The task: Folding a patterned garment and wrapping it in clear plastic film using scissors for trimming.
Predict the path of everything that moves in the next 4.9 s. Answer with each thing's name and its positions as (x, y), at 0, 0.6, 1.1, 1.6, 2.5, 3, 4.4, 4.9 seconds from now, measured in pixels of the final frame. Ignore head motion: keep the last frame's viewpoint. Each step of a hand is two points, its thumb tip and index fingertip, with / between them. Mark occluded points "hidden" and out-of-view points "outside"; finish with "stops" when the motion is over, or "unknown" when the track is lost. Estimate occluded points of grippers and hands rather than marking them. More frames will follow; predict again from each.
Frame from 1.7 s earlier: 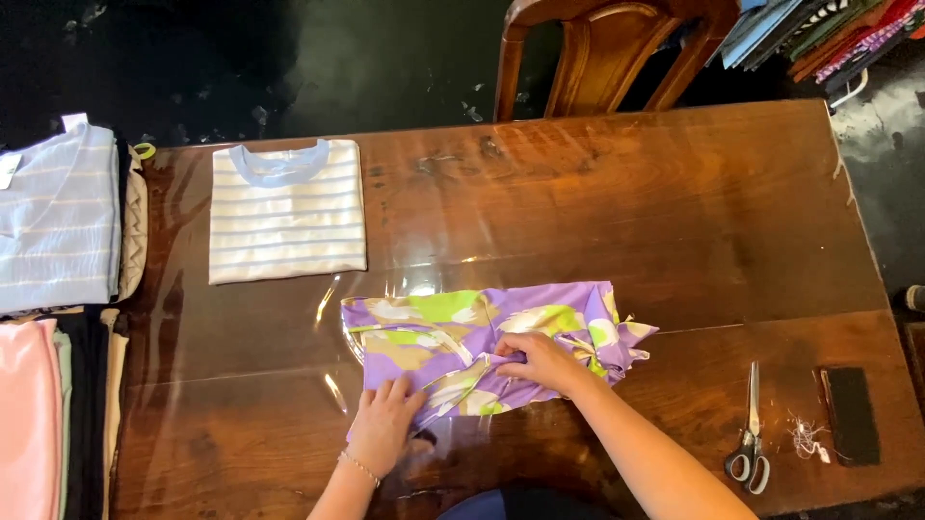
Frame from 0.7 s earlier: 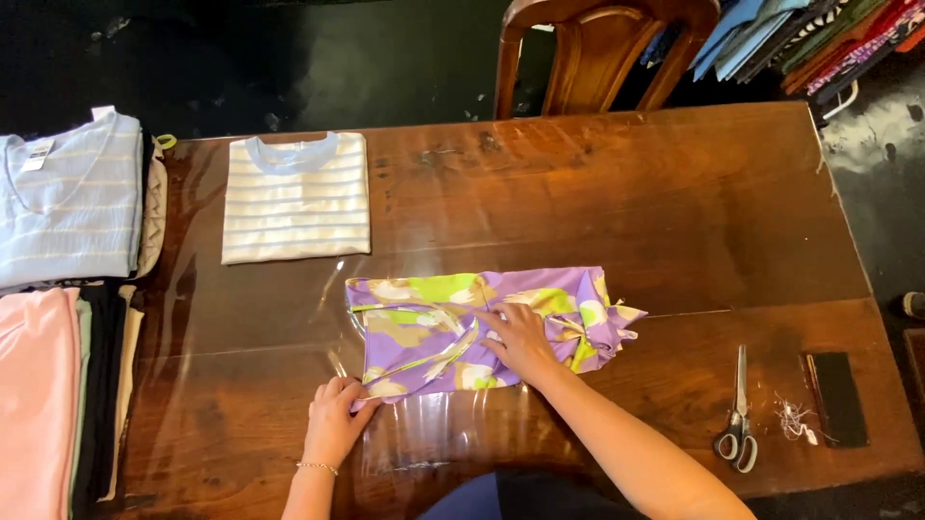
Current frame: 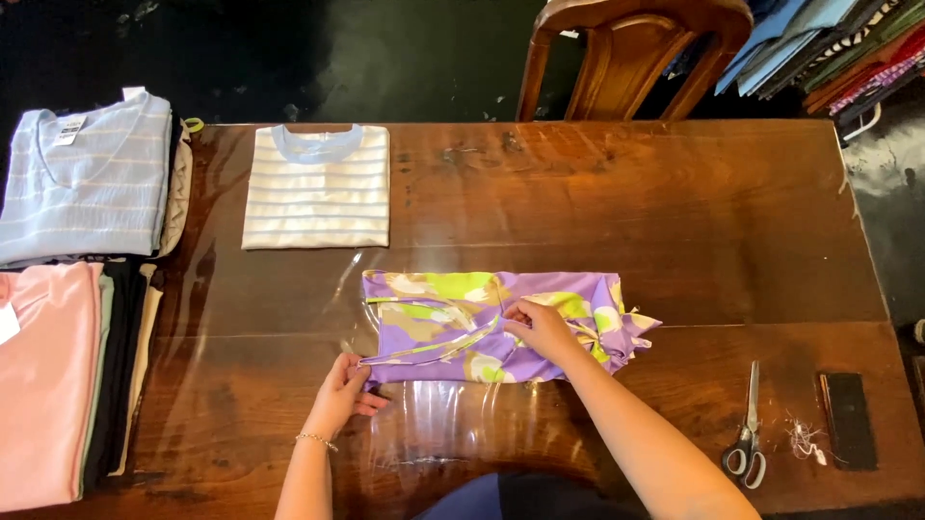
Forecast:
purple, green and white patterned garment: (496, 326) (495, 327) (493, 327) (495, 332) (486, 327) (463, 330) (428, 330) (429, 328)
left hand: (367, 368)/(363, 369) (356, 374)/(352, 369) (429, 390)/(412, 354) (586, 359)/(599, 323) (576, 353)/(587, 324) (554, 313)/(551, 318) (392, 321)/(386, 320) (374, 288)/(356, 267)
right hand: (504, 326)/(504, 322) (511, 330)/(506, 313) (513, 371)/(511, 334) (615, 329)/(641, 325) (587, 329)/(600, 333) (533, 341)/(549, 301) (396, 401)/(396, 387) (374, 412)/(364, 371)

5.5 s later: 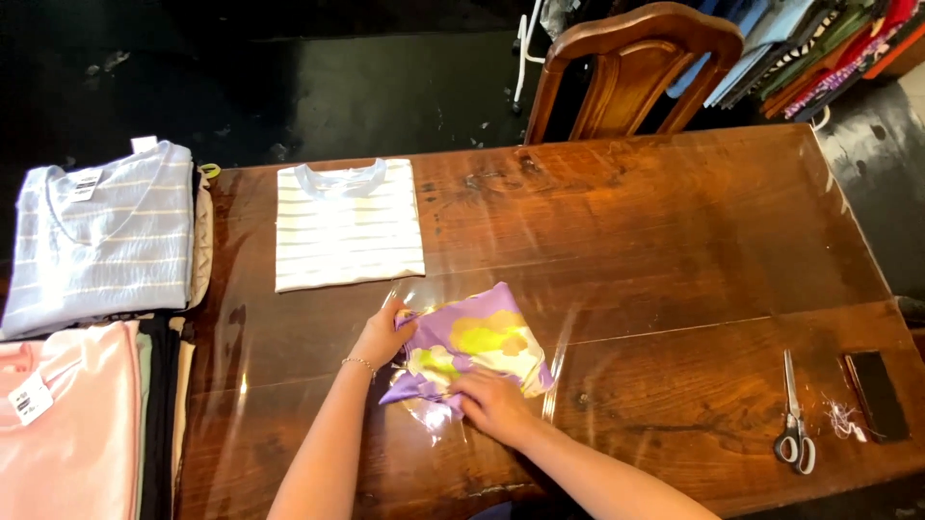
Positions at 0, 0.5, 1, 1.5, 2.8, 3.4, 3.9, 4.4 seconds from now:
purple, green and white patterned garment: (471, 351) (501, 457) (495, 424) (488, 420) stops
left hand: (413, 325)/(408, 313) (421, 443)/(427, 429) (416, 380)/(384, 367) (448, 507)/(439, 513) (484, 483)/(478, 463) (459, 434)/(469, 421) (472, 437)/(476, 436) (496, 495)/(501, 485)
right hand: (457, 396)/(450, 396) (564, 421)/(561, 417) (538, 349)/(539, 324) (557, 472)/(570, 456) (514, 484)/(511, 476) (516, 481)/(519, 481) (517, 488)/(526, 487) (530, 496)/(529, 483)

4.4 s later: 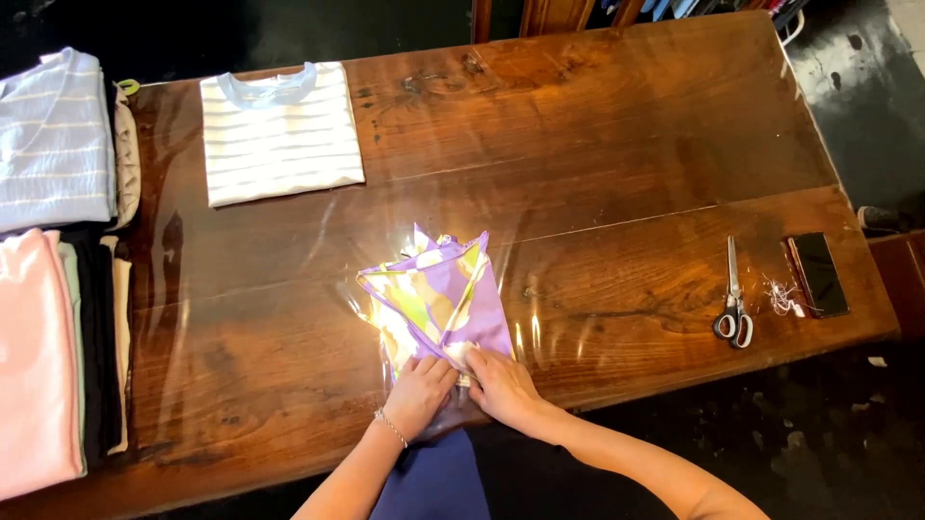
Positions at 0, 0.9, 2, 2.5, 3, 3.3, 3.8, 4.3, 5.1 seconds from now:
left hand: (449, 387)/(453, 378) (441, 362)/(439, 354) (437, 371)/(436, 364) (439, 374)/(440, 370) (440, 377)/(463, 360) (453, 383)/(449, 368) (459, 364)/(462, 362) (470, 357)/(468, 357) (467, 368)/(471, 350)
right hand: (479, 383)/(476, 371) (456, 362)/(455, 356) (471, 349)/(480, 344) (485, 360)/(478, 352) (486, 371)/(482, 361) (482, 373)/(486, 364) (492, 369)/(488, 364) (494, 367)/(487, 365) (487, 370)/(489, 356)

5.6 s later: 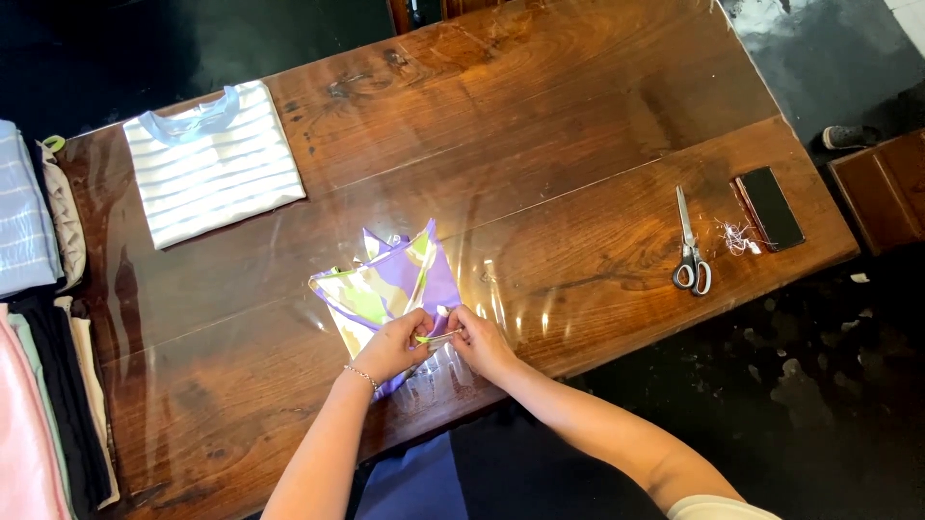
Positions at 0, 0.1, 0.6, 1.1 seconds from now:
left hand: (425, 351)/(429, 333) (423, 349)/(427, 333) (427, 352)/(430, 341) (447, 366)/(453, 353)
right hand: (453, 338)/(453, 329) (458, 337)/(455, 328) (464, 328)/(459, 336) (496, 310)/(483, 311)

